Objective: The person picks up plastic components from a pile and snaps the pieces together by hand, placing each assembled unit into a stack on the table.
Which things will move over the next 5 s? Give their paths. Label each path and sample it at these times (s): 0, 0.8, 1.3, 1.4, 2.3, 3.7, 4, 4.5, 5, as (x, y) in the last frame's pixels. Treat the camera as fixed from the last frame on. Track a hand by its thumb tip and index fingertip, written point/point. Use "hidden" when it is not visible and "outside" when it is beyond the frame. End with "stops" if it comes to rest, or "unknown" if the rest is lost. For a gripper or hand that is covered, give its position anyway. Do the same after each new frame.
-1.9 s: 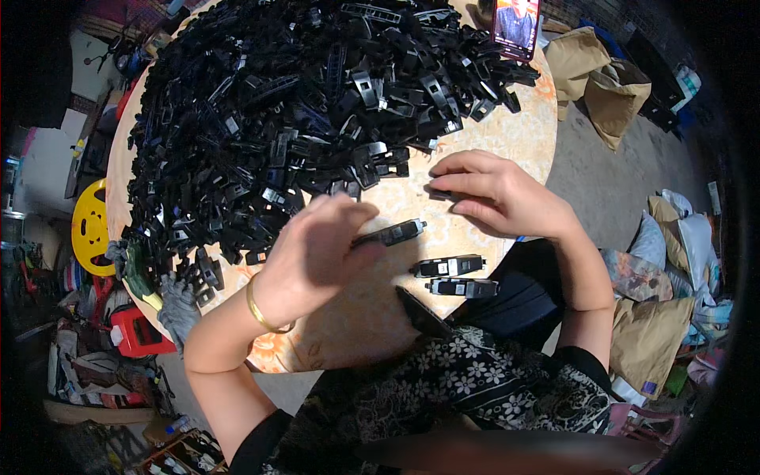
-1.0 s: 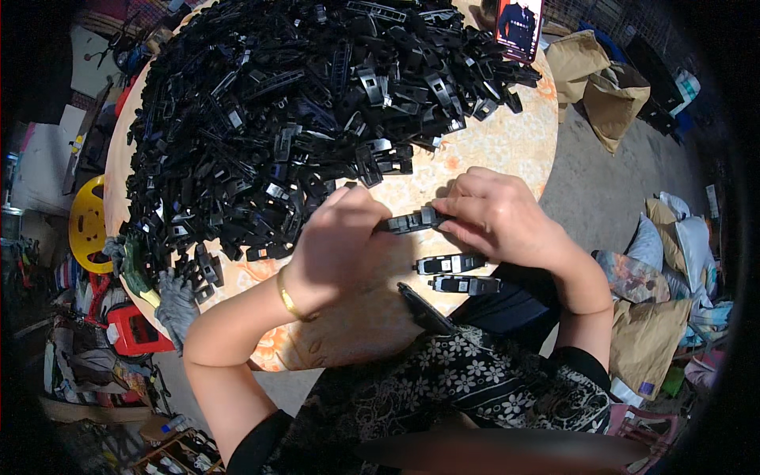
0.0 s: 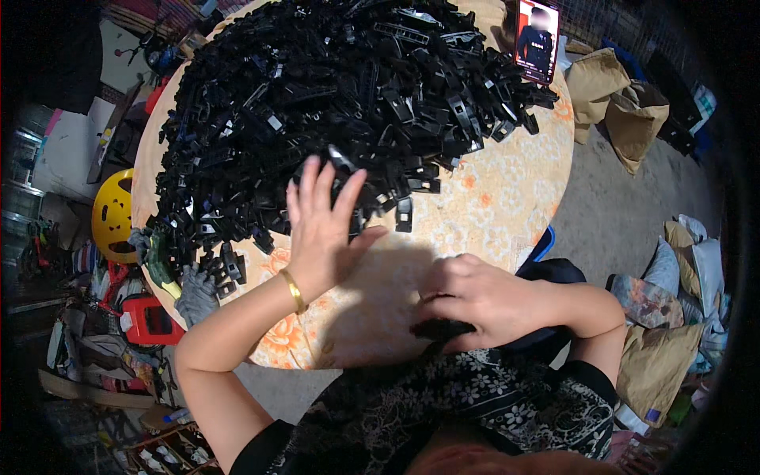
black plastic buckle: (442, 328) (458, 303) stops
black plastic buckle: hidden hidden (310, 85) (317, 84) (422, 237) (443, 271) stops
black plastic buckle: hidden hidden hidden hidden hidden hidden (424, 231) (418, 236) (434, 272)
left hand: (378, 230)/(360, 171) (375, 142)/(383, 99) (303, 100)/(303, 77) (314, 106)/(312, 66) (404, 248)/(403, 232) (362, 216)/(358, 204) (420, 257)/(414, 236) (412, 250)/(402, 237) (291, 162)/(297, 133)
right hand: (450, 347)/(423, 312) (454, 189)/(447, 168) (459, 185)/(455, 169) (468, 185)/(465, 168) (463, 246)/(460, 228) (463, 236)/(469, 214) (457, 229)/(458, 209) (434, 248)/(430, 225) (432, 194)/(439, 176)

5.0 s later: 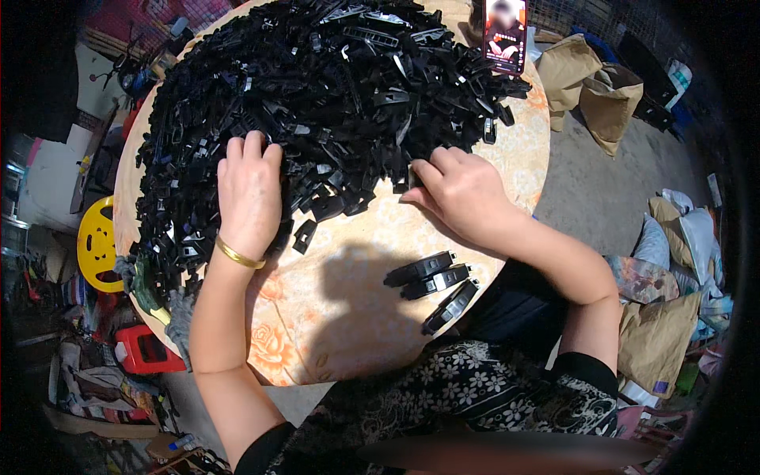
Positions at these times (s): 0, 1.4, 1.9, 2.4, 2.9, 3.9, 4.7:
black plastic buckle: hidden (405, 240) (431, 301) stops
black plastic buckle: hidden hidden hidden (342, 191) (400, 233) (410, 244) (429, 285)
left hand: (269, 177)/(273, 147) (407, 252)/(399, 237) (305, 182)/(286, 180) (336, 197)/(328, 179) (400, 248)/(398, 208) (406, 256)/(399, 242) (300, 206)/(326, 184)
right hand: (413, 197)/(419, 177) (436, 243)/(437, 230) (394, 203)/(396, 177) (430, 192)/(427, 178) (457, 224)/(451, 207) (434, 252)/(431, 235) (427, 212)/(417, 190)

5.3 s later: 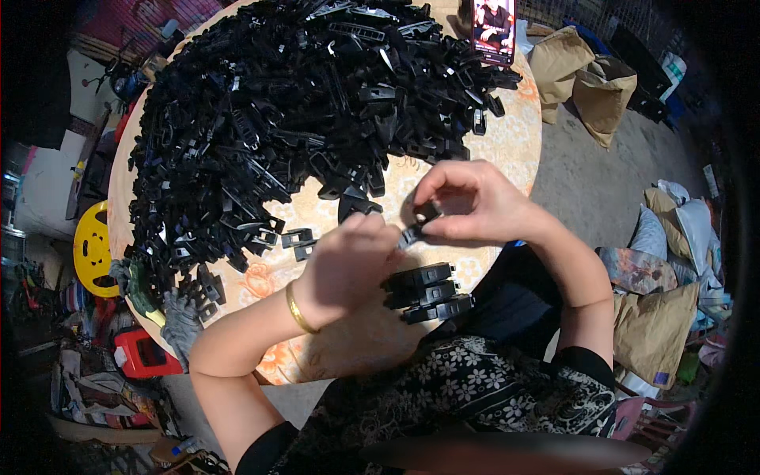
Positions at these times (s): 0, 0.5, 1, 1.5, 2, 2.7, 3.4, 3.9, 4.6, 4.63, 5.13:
black plastic buckle: (404, 239) (398, 226) (399, 231) (423, 269) stops
black plastic buckle: hidden hidden hidden hidden (380, 263) (389, 228) (401, 231) (399, 231) (402, 235) (404, 237) (417, 254)
left hand: (396, 258)/(393, 242) (382, 243)/(377, 232) (398, 243)/(386, 235) (264, 193)/(272, 165) (360, 276)/(358, 263) (370, 251)/(366, 235) (385, 236)/(392, 217) (381, 246)/(374, 232) (401, 254)/(395, 237) (397, 255)/(392, 237) (294, 166)/(292, 141)
right hand: (421, 229)/(418, 211) (442, 228)/(429, 204) (416, 245)/(414, 221) (380, 232)/(363, 206) (425, 216)/(420, 203) (448, 233)/(431, 214) (422, 235)/(418, 212) (433, 238)/(438, 222) (420, 246)/(422, 228) (423, 249)/(423, 230) (389, 189)/(382, 165)

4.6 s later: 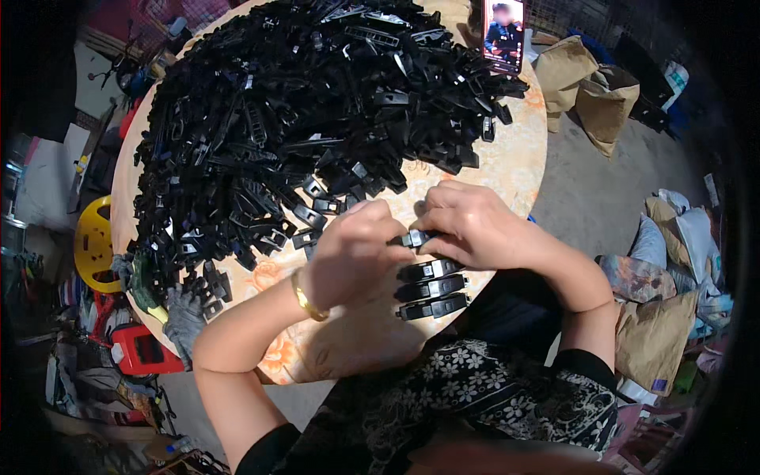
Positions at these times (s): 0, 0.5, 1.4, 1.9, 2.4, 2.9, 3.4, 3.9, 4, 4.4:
black plastic buckle: (433, 306) (433, 306) (433, 306) (433, 306) (433, 306) (435, 336) hidden hidden hidden hidden
black plastic buckle: (430, 287) (430, 287) (430, 287) (430, 287) (430, 287) (439, 312) stops
black plastic buckle: (430, 270) (430, 270) (430, 270) (430, 270) (430, 270) (450, 289) stops
black plastic buckle: (412, 239) (424, 255) (424, 255) (424, 255) (424, 255) (432, 275) stops
black plastic buckle: hidden hidden (407, 216) (411, 222) (408, 226) (422, 253) stops
left hand: (405, 257)/(400, 239) (304, 166)/(303, 141) (393, 229)/(390, 212) (394, 241)/(385, 187) (395, 244)/(387, 229) (393, 244)/(387, 233) (311, 149)/(305, 120) (386, 224)/(389, 211) (387, 232)/(384, 213) (388, 238)/(383, 223)
right hand: (430, 251)/(431, 232) (397, 192)/(391, 168) (432, 218)/(420, 194) (420, 183)/(424, 154) (441, 231)/(435, 214) (434, 261)/(429, 234) (420, 221)/(410, 209) (438, 226)/(435, 202) (441, 222)/(438, 200) (437, 225)/(432, 210)

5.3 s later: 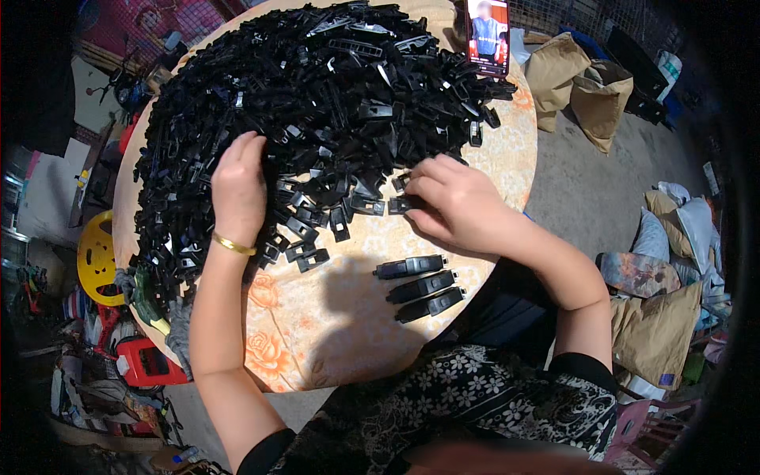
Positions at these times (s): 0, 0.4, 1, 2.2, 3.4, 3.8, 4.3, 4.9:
black plastic buckle: (429, 305) (429, 305) (429, 305) (429, 305) (429, 305) (435, 332) hidden hidden
black plastic buckle: (422, 287) (422, 287) (422, 287) (422, 287) (422, 287) (430, 314) (426, 321) (426, 321)
black plastic buckle: (408, 267) (408, 267) (408, 267) (408, 267) (408, 267) (418, 296) (414, 318) (414, 318)
black plastic buckle: hidden (407, 240) (405, 229) (418, 267) (418, 267) (422, 278) (424, 303) (424, 303)
black plastic buckle: hidden hidden hidden hidden (410, 238) (407, 260) (424, 282) (424, 282)
left hand: (254, 155)/(262, 135) (380, 242)/(380, 225) (391, 243)/(390, 226) (268, 162)/(265, 138) (393, 248)/(390, 235) (363, 263)/(368, 242) (273, 204)/(275, 198) (382, 238)/(372, 236)
right hand: (416, 212)/(413, 194) (433, 213)/(428, 194) (445, 232)/(434, 208) (414, 191)/(410, 174) (446, 248)/(449, 235) (431, 263)/(428, 246) (384, 210)/(388, 200) (444, 214)/(435, 196)

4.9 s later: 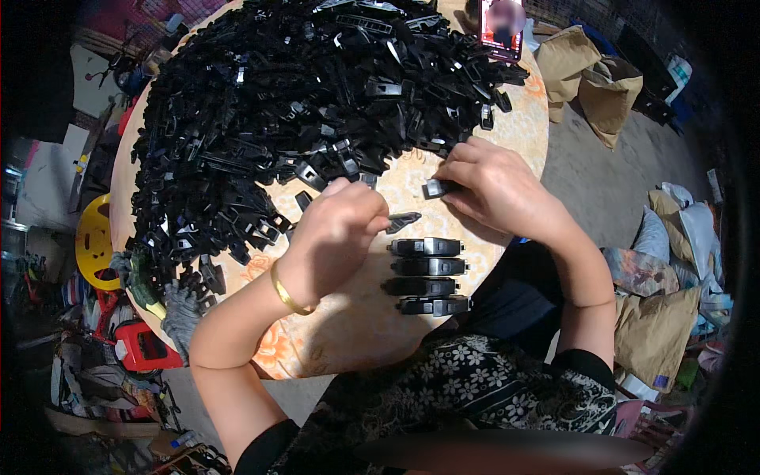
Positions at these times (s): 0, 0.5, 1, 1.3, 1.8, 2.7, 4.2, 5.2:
black plastic buckle: (398, 222) (398, 215) (407, 218) (408, 221) (410, 227) (422, 249) stops
black plastic buckle: hidden hidden hidden hidden hidden hidden (413, 210) (424, 232)
left hand: (388, 222)/(378, 219) (371, 227)/(401, 187) (402, 227)/(406, 204) (388, 231)/(384, 212) (407, 238)/(394, 228) (281, 183)/(287, 168) (399, 225)/(395, 208) (337, 156)/(336, 145)
right hand: (452, 199)/(444, 180) (448, 251)/(434, 234) (447, 210)/(440, 183) (452, 226)/(448, 208) (432, 239)/(435, 222) (461, 156)/(464, 136) (449, 198)/(430, 171) (443, 214)/(441, 189)

